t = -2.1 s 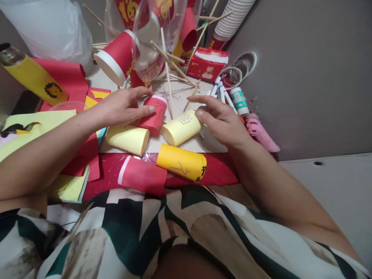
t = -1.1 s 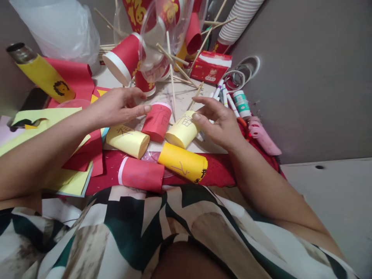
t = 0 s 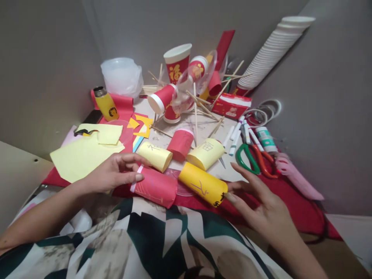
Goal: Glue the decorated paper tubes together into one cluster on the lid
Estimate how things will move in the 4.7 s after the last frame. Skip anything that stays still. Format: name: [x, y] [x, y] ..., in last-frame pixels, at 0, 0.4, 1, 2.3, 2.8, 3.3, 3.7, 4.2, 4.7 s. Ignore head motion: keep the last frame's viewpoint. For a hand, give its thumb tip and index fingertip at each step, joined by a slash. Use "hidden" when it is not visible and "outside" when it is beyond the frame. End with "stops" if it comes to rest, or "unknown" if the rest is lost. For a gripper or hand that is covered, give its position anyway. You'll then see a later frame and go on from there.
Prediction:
bright yellow paper tube with character: [203, 184] [203, 184] [206, 189] [261, 132] [257, 103] [210, 131] [210, 131] [210, 131] [219, 132]
red paper tube with white rim and gold marks: [155, 186] [117, 126] [127, 116] [128, 123] stops
red paper tube with white rim: [181, 143] [181, 143] [181, 143] [181, 143] [181, 143] [181, 143] [181, 143] [181, 143] [181, 135]
pale yellow paper tube: [154, 155] [154, 155] [154, 155] [158, 150] [158, 145] [154, 140] [152, 130] [146, 128] [146, 128]
left hand: [146, 178]/[149, 170] [107, 121]/[106, 118] [128, 122]/[125, 108] [156, 159]/[171, 138] [154, 156]/[165, 132] [156, 151]/[160, 129] [149, 137]/[156, 121] [182, 150]/[188, 123] [182, 144]/[187, 116]
right hand: [225, 189]/[227, 163] [231, 193]/[232, 167] [227, 195]/[227, 174] [290, 129]/[288, 124] [267, 117]/[279, 102] [238, 142]/[239, 129] [214, 159]/[208, 142] [219, 152]/[223, 133] [232, 136]/[225, 125]

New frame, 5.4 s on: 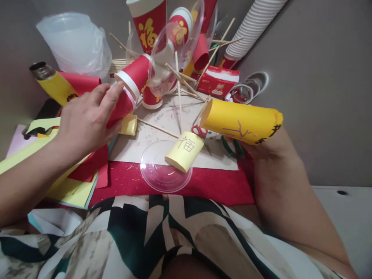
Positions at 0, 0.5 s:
left hand: [121, 119]/[119, 82] [131, 131]/[133, 98]
right hand: [243, 119]/[237, 117] [251, 125]/[237, 118]

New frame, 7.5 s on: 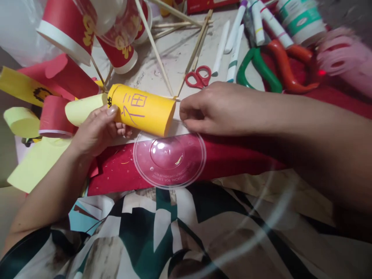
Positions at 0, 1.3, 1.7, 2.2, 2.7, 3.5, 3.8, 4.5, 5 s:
bright yellow paper tube with character: [142, 110] [148, 122] [139, 127] [145, 121] [148, 117] [132, 121] [131, 126] [115, 115] [107, 110]
clear round plastic lid: [170, 153] [170, 153] [170, 153] [169, 157] [170, 163] [154, 168] [152, 165] [151, 155] [151, 150]
left hand: [119, 110]/[128, 115] [130, 116]/[131, 105] [122, 130]/[115, 111] [143, 156]/[133, 165] [142, 153]/[144, 145] [138, 149]/[152, 134] [136, 146]/[149, 133] [115, 126]/[136, 121] [107, 125]/[130, 117]
right hand: [190, 123]/[188, 127] [160, 141]/[149, 109] [157, 138]/[155, 111] [154, 140]/[155, 114] [156, 136]/[155, 103] [138, 155]/[131, 105] [137, 158]/[134, 107] [137, 143]/[130, 68] [150, 113]/[151, 111]

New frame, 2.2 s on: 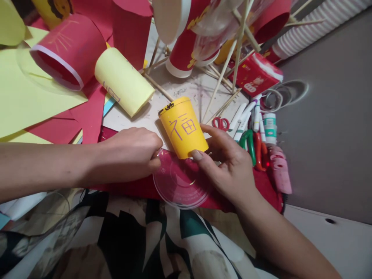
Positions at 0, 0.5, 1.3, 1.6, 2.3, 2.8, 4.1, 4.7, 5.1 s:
bright yellow paper tube with character: [183, 128] [191, 127] [197, 125] [193, 130] [194, 110] [194, 99] [189, 118] [188, 121] [191, 117]
clear round plastic lid: [184, 172] [185, 179] [175, 179] [177, 176] [189, 168] [186, 162] [175, 166] [176, 165] [179, 164]
left hand: [159, 159]/[146, 164] [172, 159]/[175, 151] [207, 161]/[194, 147] [210, 158]/[197, 145] [204, 125]/[195, 127] [200, 118]/[194, 120] [199, 144]/[193, 135] [201, 139]/[192, 136] [198, 134]/[191, 133]
right hand: [187, 152]/[193, 128] [193, 149]/[203, 119] [177, 161]/[201, 109] [175, 164]/[199, 112] [218, 156]/[259, 85] [214, 129]/[202, 125] [207, 94]/[193, 77] [201, 97]/[186, 90] [233, 73]/[209, 71]

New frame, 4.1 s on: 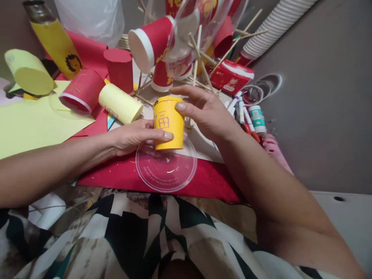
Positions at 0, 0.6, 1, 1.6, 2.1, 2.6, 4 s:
bright yellow paper tube with character: [169, 122] [169, 124] [170, 121] [165, 119] [168, 121] [170, 122] [177, 110]
clear round plastic lid: [166, 160] [166, 158] [170, 157] [172, 155] [171, 161] [169, 161] [172, 155]
pink hot glue gun: [276, 153] [276, 153] [276, 153] [276, 153] [275, 145] outside [260, 143]
left hand: [176, 139]/[177, 135] [177, 136]/[176, 136] [174, 133]/[175, 133] [170, 132]/[172, 129] [174, 134]/[173, 124] [176, 136]/[170, 120] [162, 102]/[162, 106]
right hand: [173, 104]/[168, 93] [173, 107]/[166, 103] [187, 89]/[178, 88] [273, 149]/[290, 138] [267, 155]/[273, 147] [318, 152]/[309, 144] [237, 146]/[228, 154]

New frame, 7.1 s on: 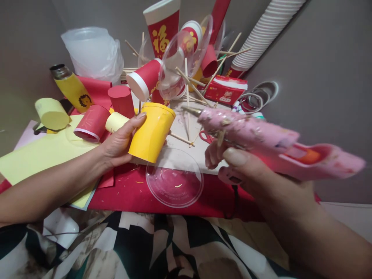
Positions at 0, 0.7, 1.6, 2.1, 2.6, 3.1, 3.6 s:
bright yellow paper tube with character: [152, 133] [155, 131] [155, 130] [154, 128] [153, 125] [153, 126] [158, 132]
pink hot glue gun: [276, 146] [218, 156] [214, 157] [210, 161] [208, 164] [208, 165] [218, 153]
left hand: [148, 110]/[163, 122] [153, 115]/[162, 116] [150, 114]/[158, 112] [148, 111]/[156, 111] [147, 109]/[155, 109] [147, 109]/[157, 112] [155, 118]/[164, 118]
right hand: [217, 152]/[199, 142] [184, 163]/[174, 153] [183, 164]/[172, 153] [181, 167]/[172, 158] [180, 172]/[175, 166] [181, 171]/[176, 167] [185, 157]/[176, 149]

